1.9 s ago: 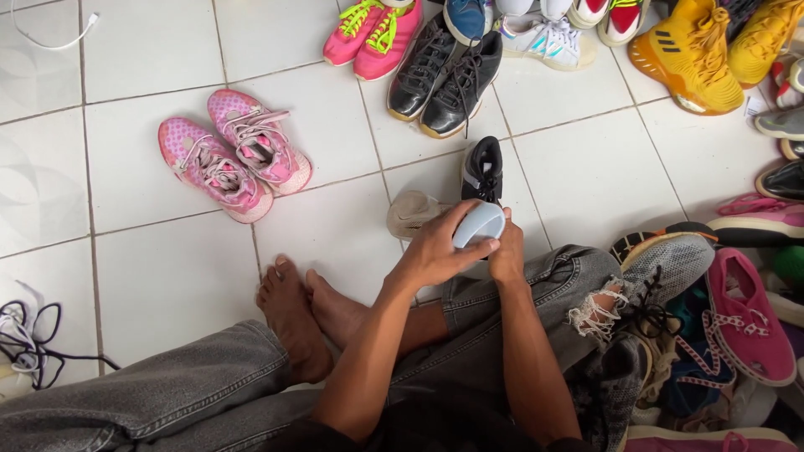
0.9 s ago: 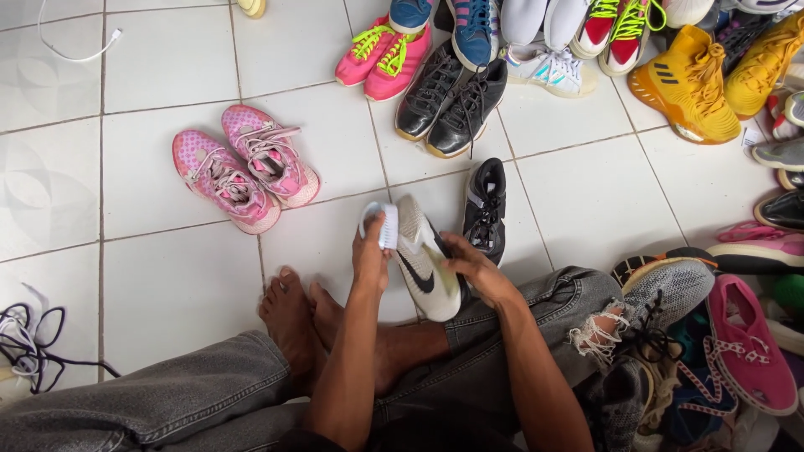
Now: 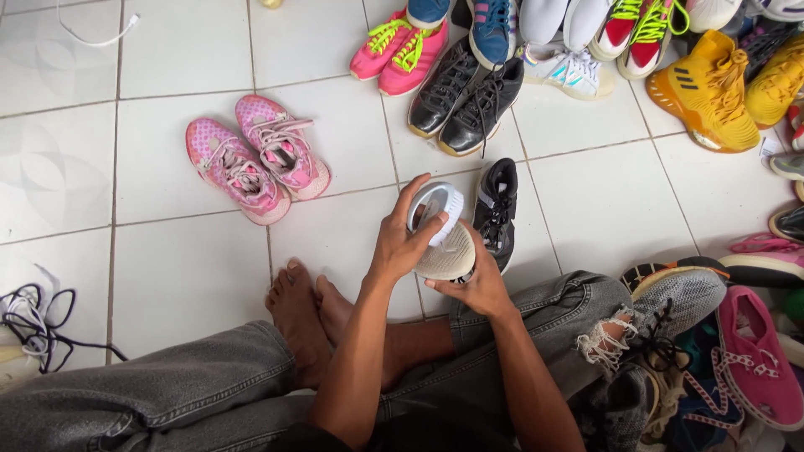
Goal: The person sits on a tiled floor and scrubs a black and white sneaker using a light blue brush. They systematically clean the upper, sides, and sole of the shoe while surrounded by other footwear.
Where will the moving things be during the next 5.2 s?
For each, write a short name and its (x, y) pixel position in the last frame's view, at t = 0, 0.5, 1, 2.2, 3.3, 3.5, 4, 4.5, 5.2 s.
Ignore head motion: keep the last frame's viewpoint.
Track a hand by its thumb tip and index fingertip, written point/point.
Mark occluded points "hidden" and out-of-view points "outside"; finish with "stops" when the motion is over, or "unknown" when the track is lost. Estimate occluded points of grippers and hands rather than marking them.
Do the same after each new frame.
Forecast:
light blue scrub brush: (436, 211) (450, 220) (443, 225) (487, 239) (466, 234) (454, 226) (477, 248) (462, 234) (449, 222)
white sneaker with black swoosh and beige sole: (446, 254) (473, 243) (473, 240) (446, 212) (482, 251) (475, 247) (440, 217) (464, 257) (463, 256)
left hand: (445, 215)/(429, 173) (466, 232)/(451, 189) (463, 242)/(447, 199) (504, 260)/(506, 206) (485, 253)/(474, 201) (473, 240)/(456, 193) (495, 265)/(496, 211) (466, 257)/(477, 204) (469, 233)/(455, 190)
right hand: (427, 286)/(457, 218) (441, 271)/(486, 207) (438, 268)/(481, 204) (447, 270)/(479, 206) (441, 270)/(480, 206) (446, 268)/(484, 206) (439, 276)/(471, 212) (432, 274)/(465, 200) (441, 282)/(472, 211)

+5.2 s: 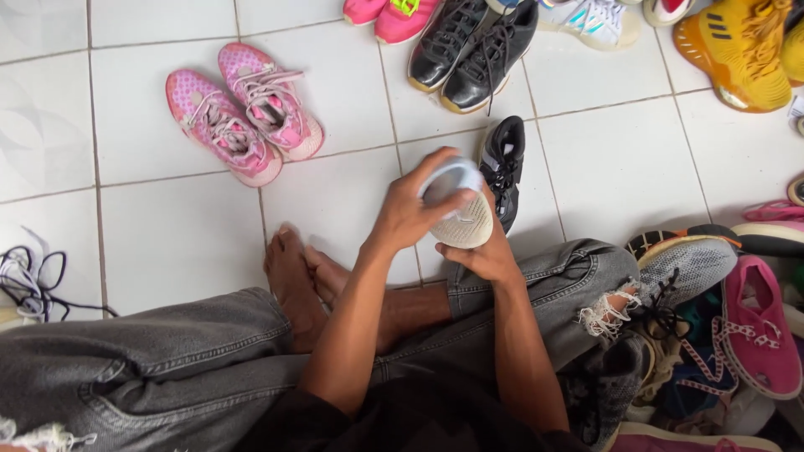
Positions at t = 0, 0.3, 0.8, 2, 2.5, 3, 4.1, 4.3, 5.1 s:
light blue scrub brush: (450, 183) (431, 177) (474, 198) (442, 189) (411, 187) (403, 201) (425, 195) (433, 198) (433, 196)
white sneaker with black swoosh and beige sole: (464, 221) (467, 204) (448, 165) (478, 203) (465, 196) (462, 199) (465, 208) stops
left hand: (472, 196)/(458, 147) (450, 177)/(428, 146) (497, 214)/(493, 157) (464, 197)/(449, 156) (429, 196)/(411, 165) (419, 216)/(418, 180) (436, 212)/(443, 168) (446, 215)/(454, 169) (449, 211)/(448, 169)
right hand: (439, 247)/(476, 172) (433, 238)/(482, 163) (436, 226)/(492, 159) (440, 228)/(466, 172) (439, 223)/(468, 176) (442, 230)/(462, 180) (427, 237)/(452, 178) stops

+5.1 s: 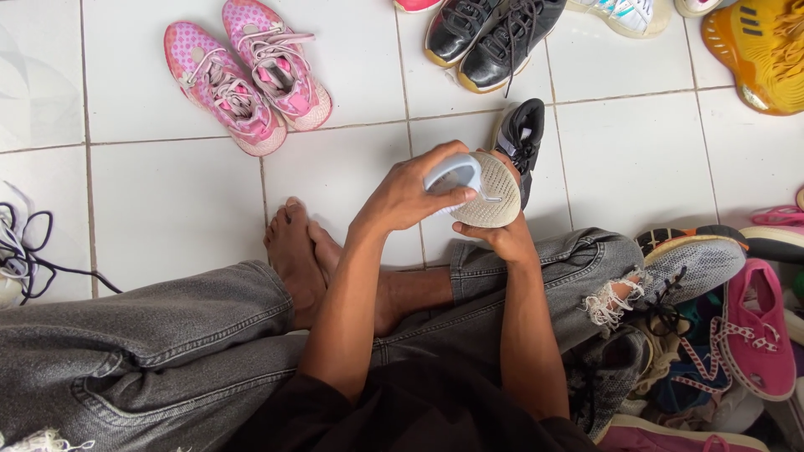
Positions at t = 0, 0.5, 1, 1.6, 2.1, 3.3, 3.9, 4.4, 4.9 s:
light blue scrub brush: (454, 177) (454, 175) (466, 185) (474, 192) (481, 177) (440, 166) (423, 167) (415, 167) (442, 168)
white sneaker with black swoosh and beige sole: (491, 193) (490, 194) (496, 196) (501, 194) (505, 195) (482, 190) (480, 183) (474, 183) (481, 192)
left hand: (470, 194)/(470, 149) (474, 191)/(469, 151) (483, 204)/(489, 159) (498, 210)/(493, 168) (506, 197)/(494, 145) (462, 164)/(445, 134) (440, 165)/(421, 139) (431, 163)/(411, 144) (463, 175)/(446, 136)
right hand: (440, 217)/(472, 157) (444, 218)/(474, 159) (449, 226)/(476, 170) (447, 222)/(481, 159) (446, 222)/(469, 174) (451, 219)/(476, 157) stops

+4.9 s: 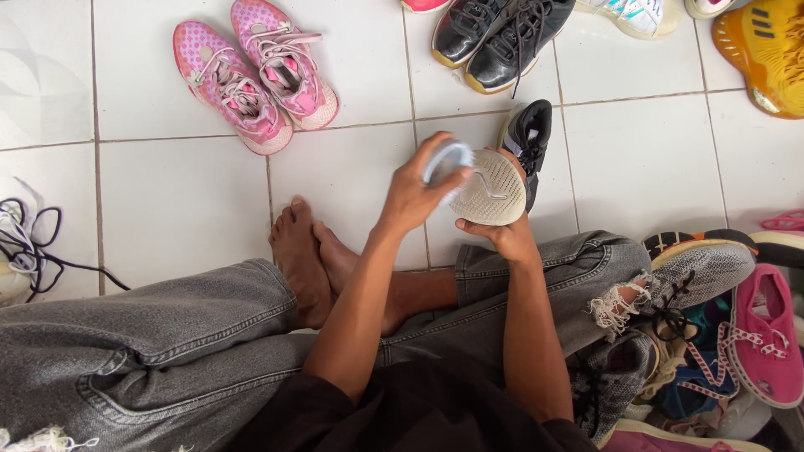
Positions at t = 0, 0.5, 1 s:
light blue scrub brush: (448, 166) (483, 170) (476, 186)
white sneaker with black swoosh and beige sole: (487, 191) (500, 198) (507, 178)
left hand: (470, 173)/(453, 134) (505, 190)/(495, 135) (501, 210)/(487, 154)

